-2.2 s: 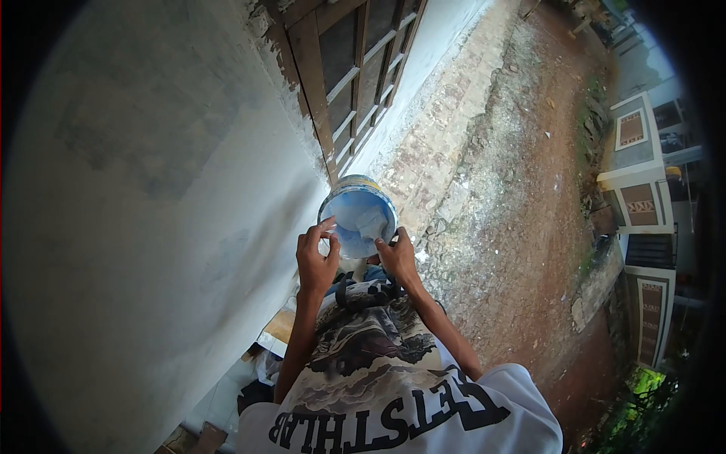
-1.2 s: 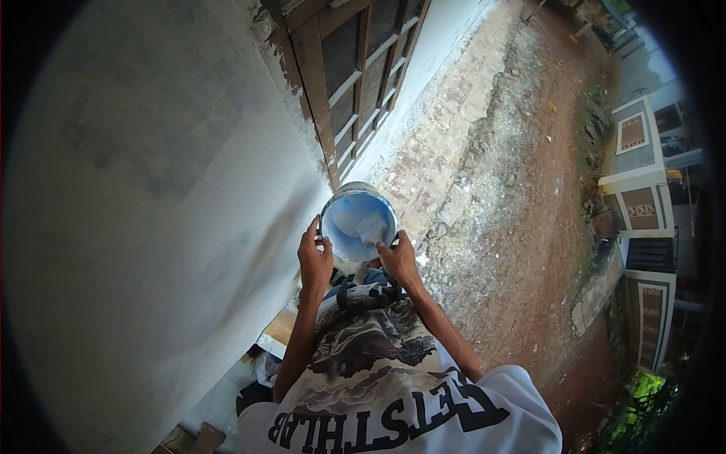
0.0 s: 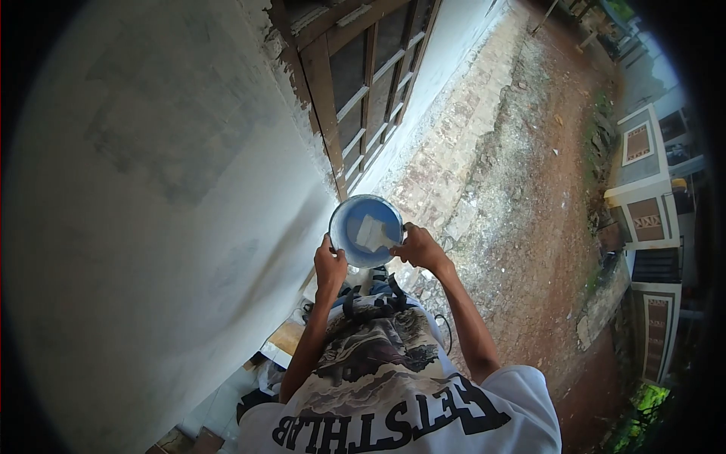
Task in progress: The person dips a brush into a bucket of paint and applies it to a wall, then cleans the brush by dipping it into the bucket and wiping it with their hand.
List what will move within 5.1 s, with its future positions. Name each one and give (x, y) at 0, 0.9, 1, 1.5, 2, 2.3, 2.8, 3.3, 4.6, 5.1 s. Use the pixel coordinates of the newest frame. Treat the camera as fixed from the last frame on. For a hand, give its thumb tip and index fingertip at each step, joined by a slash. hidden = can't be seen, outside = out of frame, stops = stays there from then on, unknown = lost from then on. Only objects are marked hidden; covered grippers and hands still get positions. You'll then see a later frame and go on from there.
blue paint bucket: (366, 232) (360, 229) (359, 227) (355, 225) (355, 225) (356, 223) (355, 227) (352, 232) (344, 237) (337, 248)
paint-covered flat brush: (377, 236) (382, 220) (385, 215) (383, 225) (382, 226) (376, 229) (366, 223) (363, 213) (367, 225) (344, 215)
left hand: (341, 251)/(333, 238) (338, 251)/(328, 240) (337, 250)/(326, 239) (334, 248)/(321, 236) (335, 249)/(322, 236) (336, 249)/(324, 234) (336, 253)/(323, 239) (336, 256)/(324, 244) (329, 265)/(318, 256) (325, 276)/(314, 268)
right hand: (393, 253)/(401, 244) (397, 250)/(398, 234) (397, 247)/(399, 233) (399, 257)/(404, 242) (397, 257)/(402, 243) (392, 252)/(393, 246) (386, 246)/(381, 243) (383, 236)/(373, 239) (394, 247)/(386, 236) (374, 230)/(368, 240)

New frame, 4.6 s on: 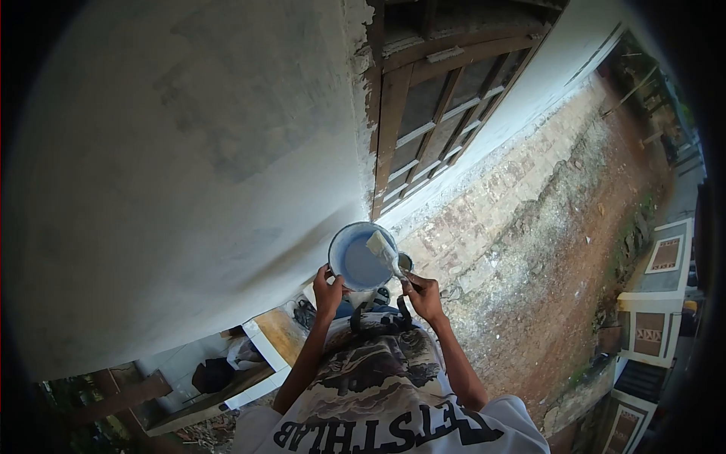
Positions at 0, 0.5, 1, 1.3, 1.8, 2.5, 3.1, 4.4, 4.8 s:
blue paint bucket: (363, 257) (352, 264) (345, 271) (343, 275) (338, 278) (329, 288) stops
paint-covered flat brush: (388, 254) (371, 239) (362, 236) (359, 235) (343, 219) (338, 206) (304, 200) (281, 235) (347, 197)
left hand: (340, 277)/(332, 265) (332, 285)/(325, 274) (323, 290)/(315, 277) (319, 291)/(313, 277) (314, 292)/(310, 278) (305, 297)/(303, 283) (305, 294)/(301, 284) (305, 292)/(305, 278) (309, 293)/(310, 279)
right hand: (405, 284)/(402, 271) (393, 263)/(384, 271) (381, 263)/(370, 263) (376, 264)/(366, 270) (349, 252)/(339, 252) (332, 231)/(319, 240) (277, 222)/(287, 218) (272, 275)/(281, 257) (332, 225)/(331, 223)

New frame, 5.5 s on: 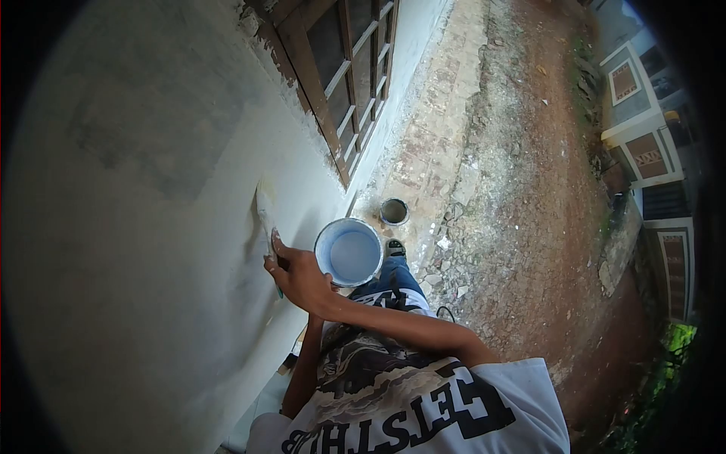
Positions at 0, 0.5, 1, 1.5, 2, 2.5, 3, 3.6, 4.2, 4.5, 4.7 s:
paint-covered flat brush: (267, 219) (255, 232) (318, 161) (297, 179) (276, 221) (299, 186) (297, 195) (296, 224) (312, 242) (367, 258) (359, 259)
right hand: (271, 261)/(276, 240) (260, 275)/(262, 266) (320, 191)/(318, 201) (307, 219)/(305, 202) (299, 263)/(298, 239) (301, 213)/(303, 211) (302, 224)/(306, 219) (310, 247)/(310, 237) (329, 270)/(323, 262) (382, 269)/(379, 273) (370, 267)/(368, 273)

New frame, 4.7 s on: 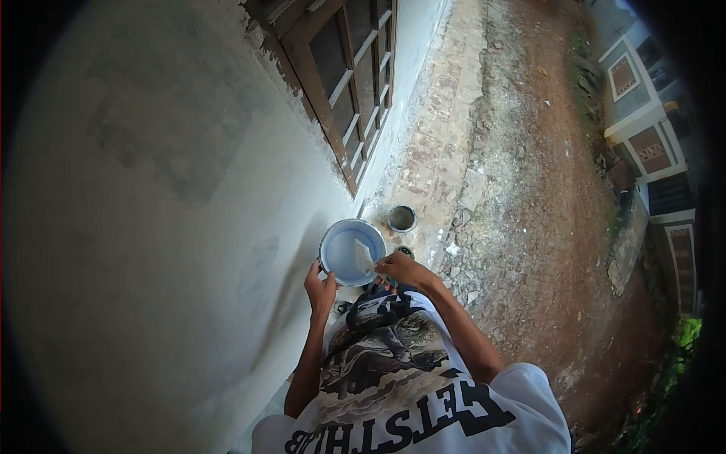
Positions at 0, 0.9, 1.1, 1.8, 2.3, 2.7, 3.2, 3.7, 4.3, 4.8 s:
blue paint bucket: (352, 252) (368, 233) (367, 228) (378, 212) (383, 198) (387, 187) (387, 190) (389, 191) (384, 181) (388, 176)
paint-covered flat brush: (366, 261) (356, 241) (363, 234) (382, 200) (389, 195) (376, 190) (378, 184) (396, 186) (391, 176) (378, 181)
left hand: (331, 273)/(323, 258) (344, 257)/(329, 236) (343, 253)/(330, 233) (352, 236)/(336, 214) (357, 223)/(342, 200) (359, 211)/(345, 186) (359, 209)/(344, 187) (359, 211)/(345, 190) (356, 209)/(342, 185) (361, 203)/(344, 179)
right hand: (378, 268)/(376, 274) (356, 239)/(357, 247) (369, 238)/(368, 243) (384, 218)/(388, 214) (390, 212)/(394, 214) (376, 208)/(379, 199) (387, 197)/(383, 188) (398, 200)/(399, 204) (402, 187)/(404, 188) (381, 196)/(384, 191)

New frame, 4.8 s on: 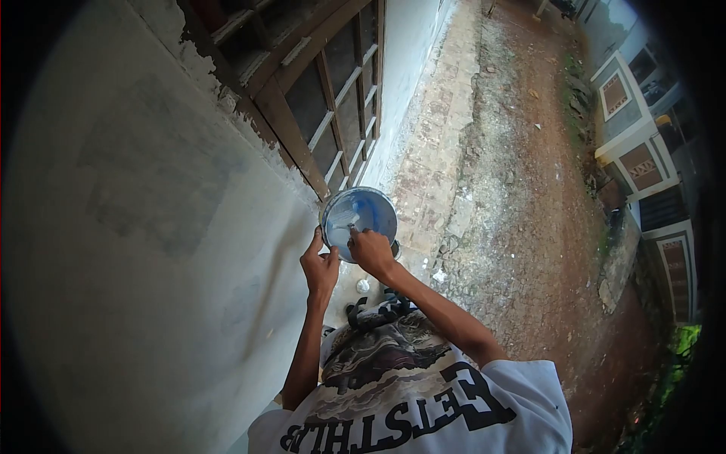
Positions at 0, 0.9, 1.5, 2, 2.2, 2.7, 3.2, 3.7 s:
blue paint bucket: (358, 224) (357, 230) (346, 235) (341, 230) stops
paint-covered flat brush: (351, 227) (362, 229) (353, 246) (355, 223) (357, 213) (358, 207) (357, 225) (356, 225)
left hand: (333, 249)/(318, 226) (331, 255)/(319, 233) (324, 259)/(309, 238) (321, 256)/(315, 241) stops
right hand: (353, 241)/(357, 236) (364, 241)/(371, 246) (365, 240)/(365, 252) (389, 245)/(380, 243) (393, 239)/(382, 230) (396, 239)/(384, 224) (387, 247)/(380, 239) (386, 246)/(379, 241)

